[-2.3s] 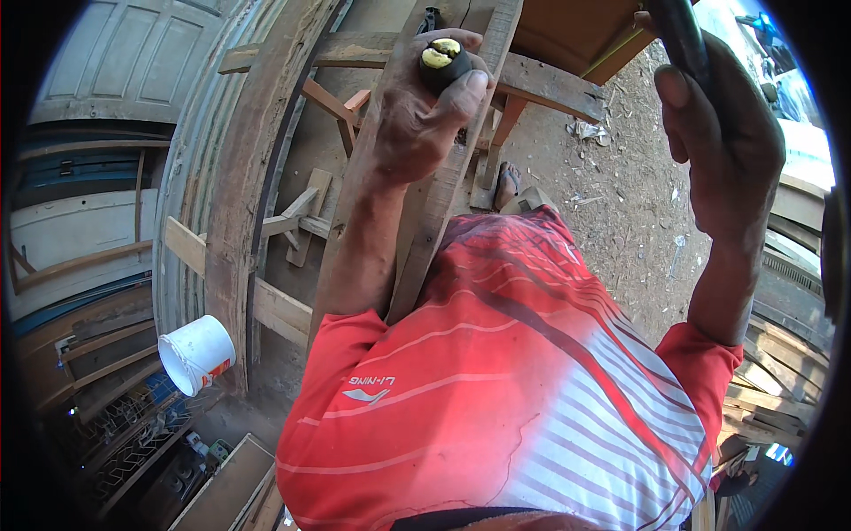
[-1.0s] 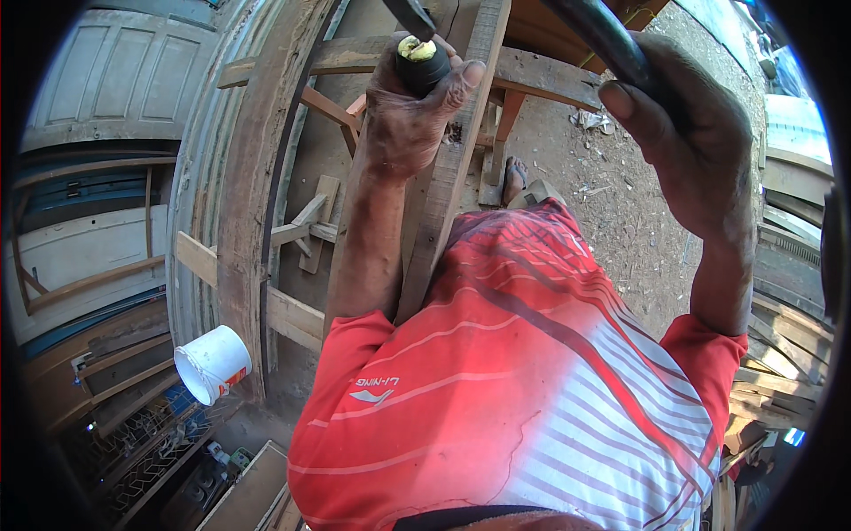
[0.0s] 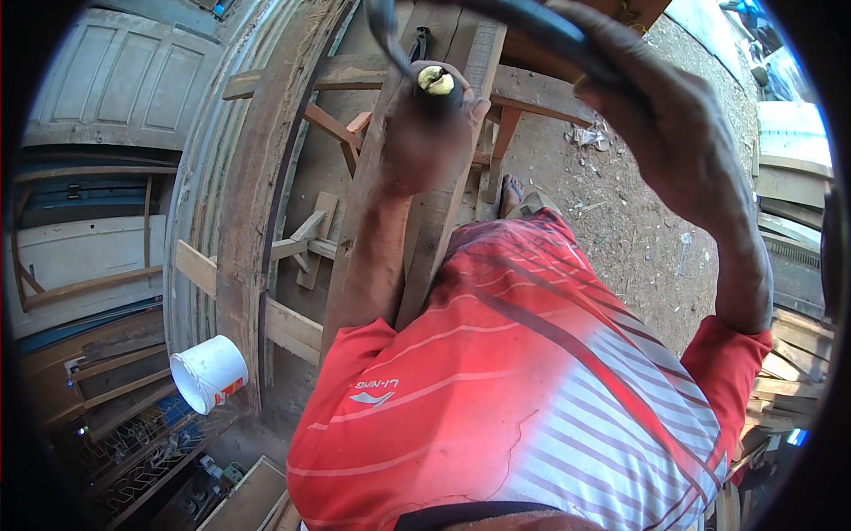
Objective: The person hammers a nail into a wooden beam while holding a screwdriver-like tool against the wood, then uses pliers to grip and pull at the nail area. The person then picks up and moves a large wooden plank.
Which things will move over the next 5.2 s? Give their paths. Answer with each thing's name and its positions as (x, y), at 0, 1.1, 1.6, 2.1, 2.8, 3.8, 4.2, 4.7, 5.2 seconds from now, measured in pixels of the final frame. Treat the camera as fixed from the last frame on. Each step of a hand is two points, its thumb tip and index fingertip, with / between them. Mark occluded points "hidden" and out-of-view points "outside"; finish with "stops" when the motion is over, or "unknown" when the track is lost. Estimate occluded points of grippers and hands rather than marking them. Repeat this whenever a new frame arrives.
claw hammer with black handle: (545, 27) (521, 109) (528, 107) (508, 70) (514, 99) (508, 102) (508, 100) stops
black and yellow screwdriver-like tool: (436, 90) hidden hidden (450, 99) (455, 54) (406, 181) (410, 133) (397, 127) (384, 126)
left hand: (481, 106)/(463, 97) (490, 117)/(475, 104) (487, 121)/(467, 107) (490, 135)/(471, 107) (496, 48)/(488, 66) (435, 184)/(430, 176) (444, 118)/(413, 109) (355, 99)/(381, 100) (330, 97)/(363, 101)
right hand: (589, 89)/(575, 8) (580, 140)/(555, 85) (583, 149)/(552, 96) (539, 118)/(529, 77) (455, 19)/(463, 23) (462, 22)/(470, 29) (464, 23)/(472, 27) (464, 18)/(469, 27) (474, 21)/(479, 31)

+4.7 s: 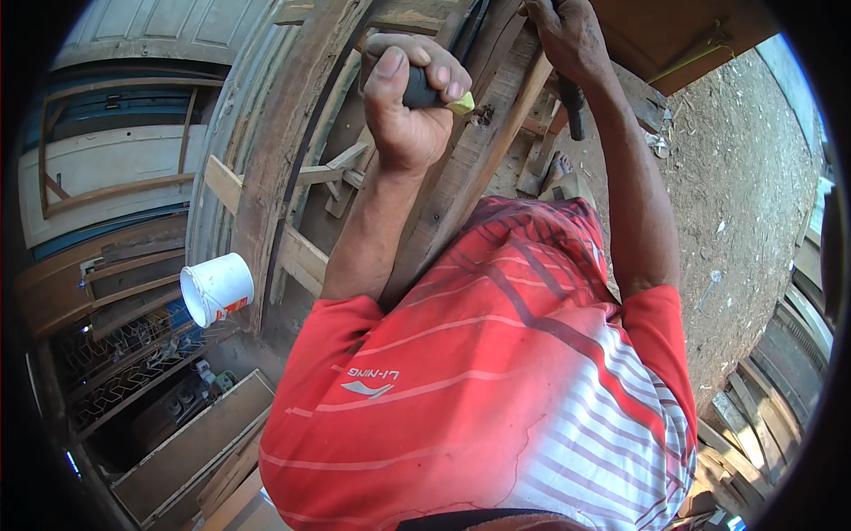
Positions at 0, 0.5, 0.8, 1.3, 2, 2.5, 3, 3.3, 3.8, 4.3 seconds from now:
claw hammer with black handle: (564, 73) (567, 75) (576, 81) (576, 85) (582, 75) (608, 112) (614, 116) (603, 131) (602, 141) (530, 6)
black and yellow screwdriver-like tool: (428, 90) (417, 84) (424, 92) (390, 102) (463, 101) (485, 81) (492, 87) (493, 76) (495, 97) (460, 101)
left hand: (384, 52)/(415, 57) (361, 45)/(397, 54) (371, 64)/(417, 78) (306, 71)/(383, 78) (503, 148)/(503, 92) (549, 128)/(530, 99) (547, 124)/(528, 108) (550, 122)/(531, 109) (557, 151)/(537, 126) (508, 97)/(514, 113)
right hand: outside outside/(549, 0) outside/(554, 3) outside/(557, 4) (556, 3)/(564, 0) (640, 181)/(640, 142) (624, 200)/(633, 167) (636, 190)/(657, 162) (613, 197)/(629, 181) (515, 13)/(524, 6)

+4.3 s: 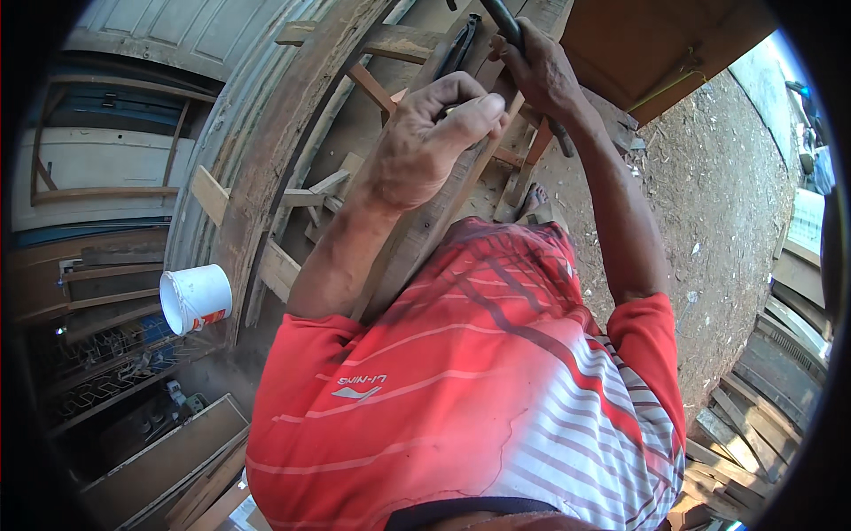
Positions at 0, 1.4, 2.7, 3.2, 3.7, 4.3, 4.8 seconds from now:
claw hammer with black handle: (512, 37) (516, 42) (523, 46) (522, 46) (557, 41) (727, 78) (747, 184)
black and yellow screwdriver-like tool: (449, 112) (423, 100) (453, 81) (453, 71) (473, 71) (490, 86) (497, 89)
left hand: (490, 108)/(495, 123) (455, 120)/(409, 56) (398, 53)/(494, 62) (407, 56)/(476, 53) (509, 94)/(502, 69) (528, 127)/(519, 107) (530, 134)/(524, 111)
right hand: (499, 43)/(507, 38) (507, 54)/(510, 35) (518, 52)/(521, 42) (513, 50)/(520, 44) (539, 48)/(551, 46) (703, 109)/(681, 68) unknown

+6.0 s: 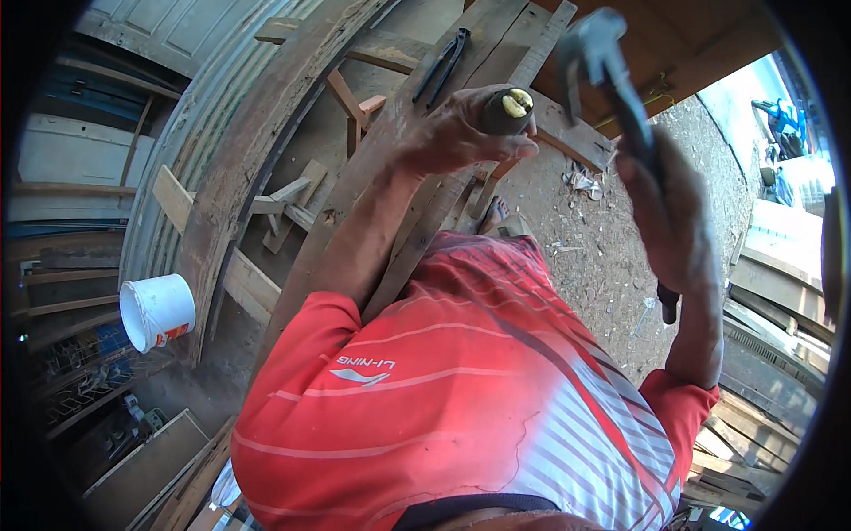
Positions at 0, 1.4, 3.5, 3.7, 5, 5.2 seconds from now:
claw hammer with black handle: (633, 126) (529, 58) (581, 161) (765, 139) (512, 78) (513, 79)
black and yellow screwdriver-like tool: (507, 112) (499, 84) (498, 109) (501, 116) (476, 116) (482, 108)
left hand: (530, 156)/(528, 135) (538, 77)/(527, 89) (543, 155)/(524, 122) (542, 150)/(516, 121) (503, 103)/(510, 114) (501, 74)/(506, 103)
right hand: (624, 159)/(630, 161) (519, 55)/(530, 55) (626, 192)/(623, 166) (749, 170)/(710, 132) (490, 90)/(502, 67) (490, 92)/(501, 67)

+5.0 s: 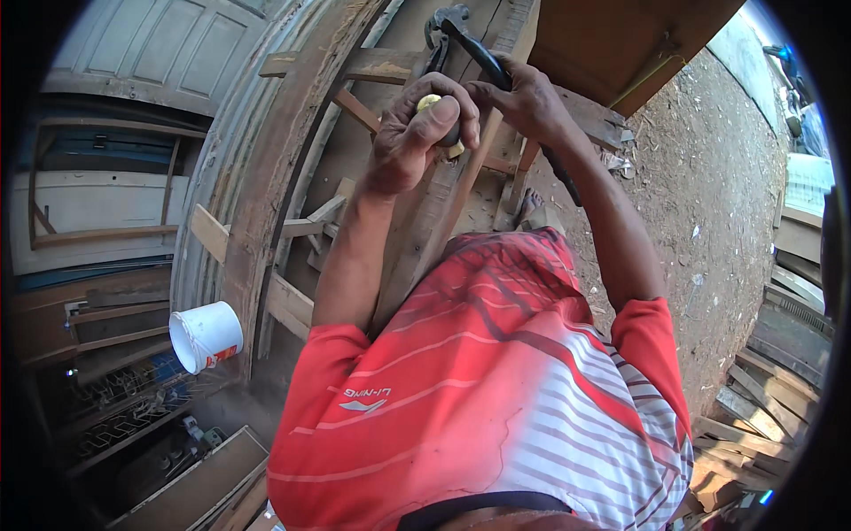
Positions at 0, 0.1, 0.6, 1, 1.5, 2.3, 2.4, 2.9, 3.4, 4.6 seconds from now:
claw hammer with black handle: (495, 72) (497, 72) (503, 74) (513, 73) (512, 80) (517, 79) (514, 78) (512, 88) (518, 87) (526, 86)
black and yellow screwdriver-like tool: (441, 123) (460, 106) (419, 157) (428, 165) (332, 108) (389, 133) (384, 138) (443, 129) (348, 143) (329, 153)
left hand: (462, 105)/(478, 113) (460, 75)/(476, 102) (471, 145)/(460, 146) (498, 145)/(487, 148) (336, 34)/(387, 49) (390, 93)/(416, 110) (361, 100)/(393, 113) (494, 123)/(488, 135) (386, 101)/(406, 120) (381, 108)/(401, 122)
right hand: (473, 88)/(485, 62) (475, 90)/(485, 62) (475, 87)/(490, 67) (488, 85)/(499, 70) (484, 86)/(498, 72) (486, 87)/(501, 75) (486, 88)/(502, 77) (489, 91)/(503, 75) (491, 93)/(502, 79) (498, 91)/(507, 68)

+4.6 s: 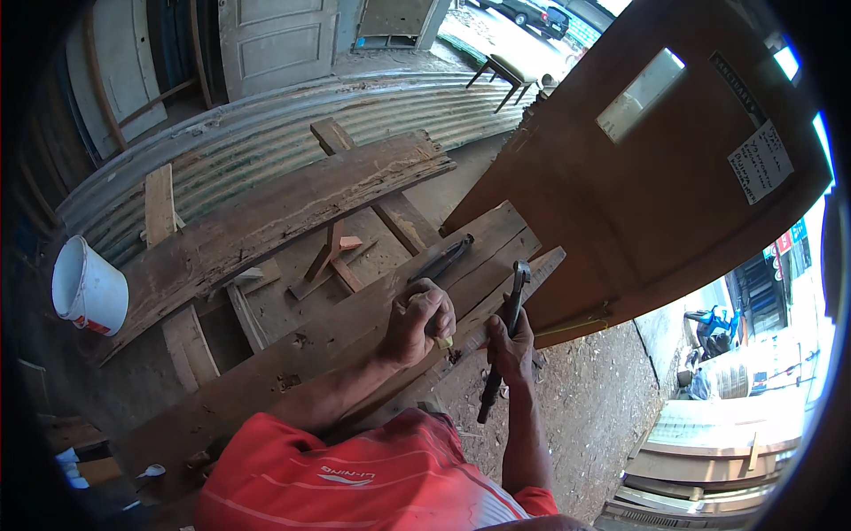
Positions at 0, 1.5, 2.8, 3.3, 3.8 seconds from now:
claw hammer with black handle: (509, 323) (510, 321) (498, 311) (387, 187) (373, 194)
black and yellow screwdriver-like tool: (431, 327) (391, 280) (413, 307) (413, 307) hidden
long narrow wooden beam: (425, 376) (413, 370) (401, 375) (394, 384) (380, 398)
left hand: (434, 292)/(436, 309) (398, 253)/(411, 273) (403, 404)/(394, 368) (408, 391)/(400, 370) (412, 393)/(408, 375)
right hand: (493, 318)/(501, 300) (495, 317)/(506, 299) (492, 323)/(498, 291) (391, 196)/(386, 189) (375, 207)/(364, 190)

